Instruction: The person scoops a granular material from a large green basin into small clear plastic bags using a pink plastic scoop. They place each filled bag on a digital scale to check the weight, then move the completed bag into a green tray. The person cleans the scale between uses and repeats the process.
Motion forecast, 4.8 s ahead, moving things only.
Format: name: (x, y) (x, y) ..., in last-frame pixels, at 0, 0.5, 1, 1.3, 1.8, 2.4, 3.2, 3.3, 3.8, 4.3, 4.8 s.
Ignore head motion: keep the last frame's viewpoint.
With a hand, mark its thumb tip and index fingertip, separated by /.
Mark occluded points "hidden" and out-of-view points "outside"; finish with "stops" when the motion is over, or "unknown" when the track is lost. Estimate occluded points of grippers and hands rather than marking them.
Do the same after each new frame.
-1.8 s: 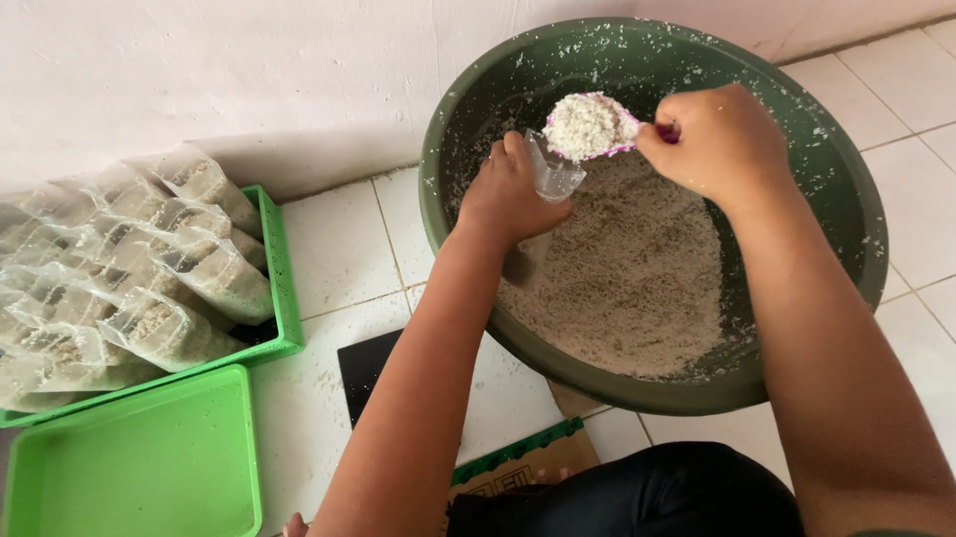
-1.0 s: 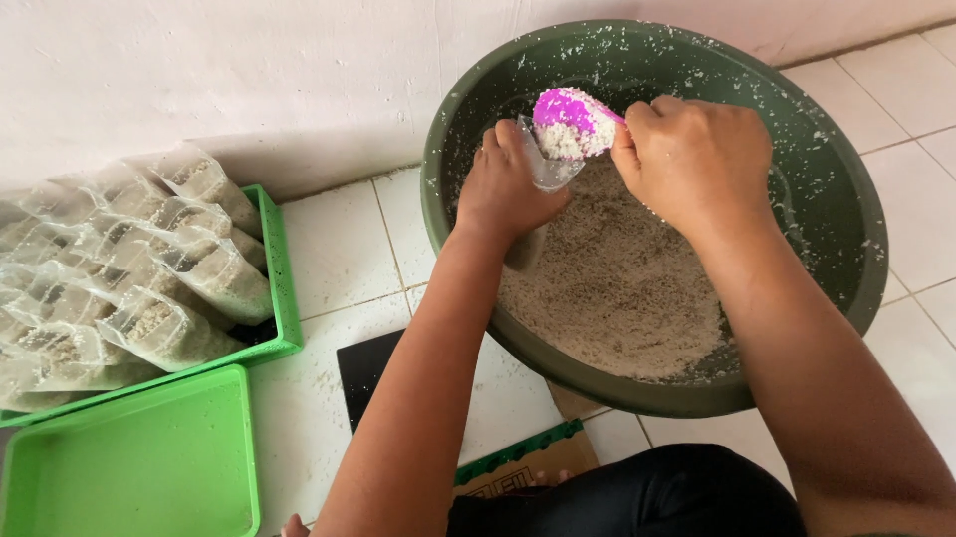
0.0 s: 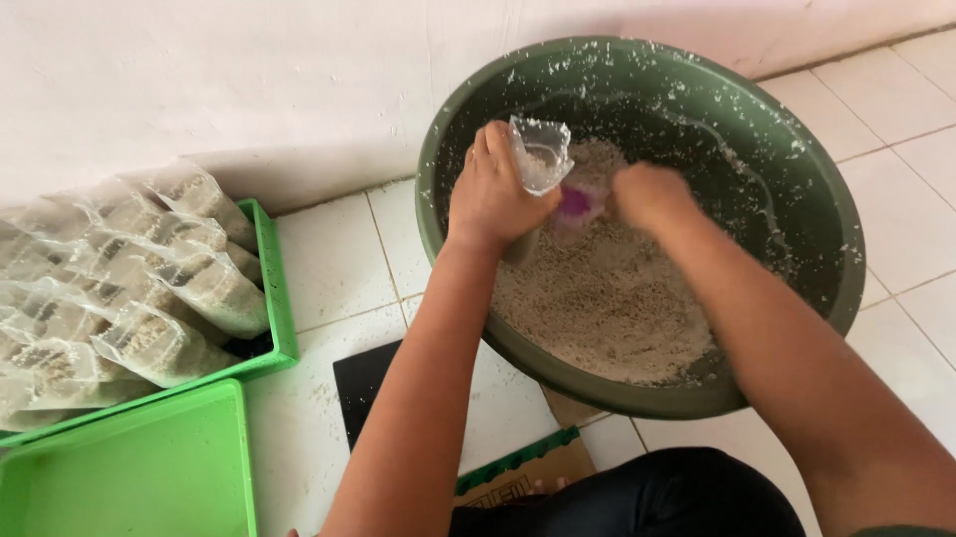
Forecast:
pink plastic scoop: (583, 201) (514, 266) (565, 261) (601, 189) (632, 112) (590, 145) (632, 123) (626, 122) (675, 143) (635, 160) (624, 155)
small clear plastic bag of grains: (535, 182) (528, 177) (532, 178) (544, 183) (544, 199) (539, 200) (547, 199) (547, 200) (539, 200) stops
left hand: (567, 189)/(505, 132) (559, 174)/(498, 124) (559, 183)/(502, 128) (571, 197)/(523, 130) (572, 211)/(529, 146) (566, 210)/(515, 137) (572, 209)/(535, 150) (573, 211)/(537, 157) (568, 205)/(527, 143) stops
right hand: (625, 214)/(631, 224) (548, 256)/(561, 264) (582, 247)/(599, 254) (627, 190)/(645, 200) (670, 122)/(674, 141) (635, 133)/(667, 162) (677, 132)/(674, 118) (672, 131)/(667, 117) (719, 162)/(713, 141) (682, 175)/(673, 162) (667, 172)/(656, 157)

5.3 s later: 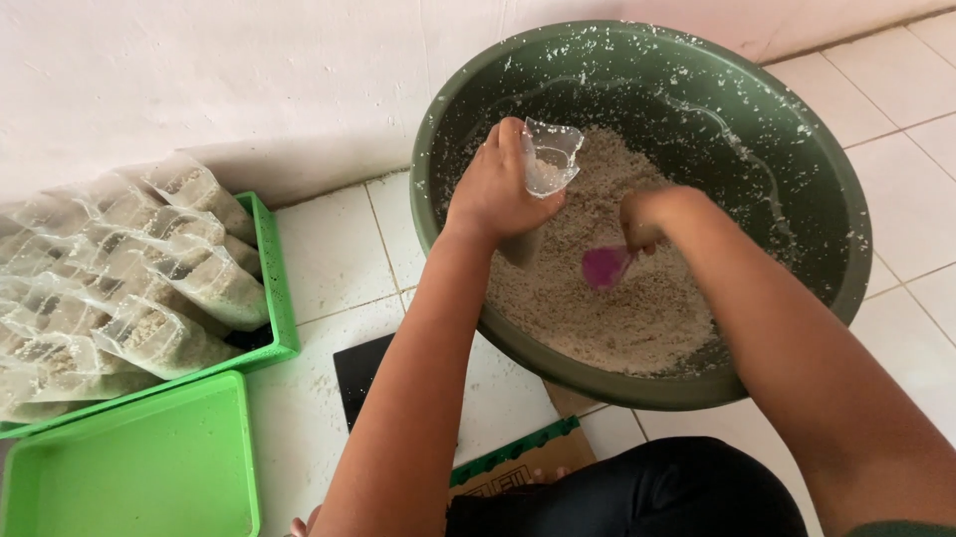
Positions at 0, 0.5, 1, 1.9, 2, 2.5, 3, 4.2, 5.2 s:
pink plastic scoop: (609, 264) (573, 301) (598, 297) stops
small clear plastic bag of grains: (539, 186) (534, 177) (533, 178) (562, 214) (575, 218) (559, 195) (451, 286) (399, 406) (406, 399)
left hand: (563, 193)/(523, 138) (560, 180)/(516, 127) (559, 179)/(513, 127) (511, 245)/(504, 233) (506, 222)/(507, 215) (377, 440)/(330, 365) (322, 463)/(331, 400) (343, 409)/(370, 389) (354, 397)/(380, 382)
right hand: (631, 251)/(640, 248) (589, 291)/(603, 292) (558, 242)/(553, 234) (575, 188)/(582, 198) (585, 187)/(590, 195) (586, 181)/(589, 185) (536, 169)/(533, 185) (412, 375)/(417, 374) (440, 399)/(440, 394)

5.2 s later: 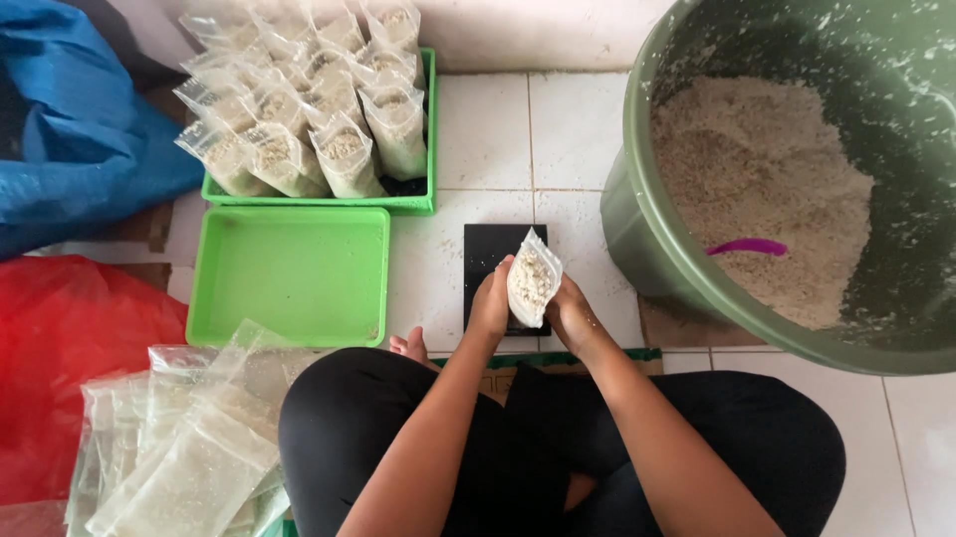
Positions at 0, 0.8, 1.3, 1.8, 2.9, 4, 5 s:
small clear plastic bag of grains: (532, 282) (524, 276) (519, 267) (513, 267) (524, 273) (520, 275) (517, 279)
left hand: (509, 261)/(517, 260) (503, 255)/(508, 276) (499, 255)/(500, 266) (491, 255)/(492, 256) (486, 268)/(492, 242) (485, 278)/(486, 271) (487, 289)/(480, 276)
right hand: (556, 293)/(550, 290) (537, 270)/(536, 273) (534, 271)/(527, 261) (532, 300)/(528, 265) (548, 299)/(560, 263) (552, 276)/(547, 276) (563, 280)/(562, 271)

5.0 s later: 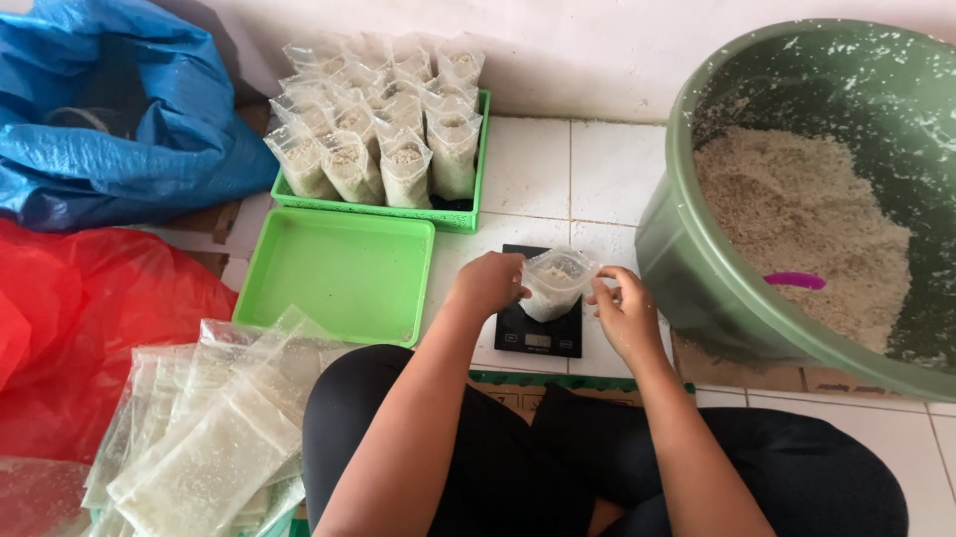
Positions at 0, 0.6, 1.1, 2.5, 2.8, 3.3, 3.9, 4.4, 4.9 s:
small clear plastic bag of grains: (554, 285) (554, 281) (554, 282) (563, 270) (564, 268) (560, 274) (550, 271) (473, 258) (463, 262)
left hand: (523, 294)/(518, 283) (521, 276)/(521, 277) (520, 291)/(519, 263) (573, 318)/(561, 226) (573, 322)/(560, 223) (550, 324)/(541, 217) (566, 287)/(554, 231) (491, 274)/(470, 219) (460, 223)/(428, 205)
right hand: (600, 287)/(599, 279) (596, 278)/(596, 278) (599, 295)/(603, 263) (579, 296)/(584, 292) (590, 283)/(599, 278) (602, 274)/(608, 271) (580, 291)/(580, 266) (595, 299)/(594, 275) (559, 306)/(559, 273)

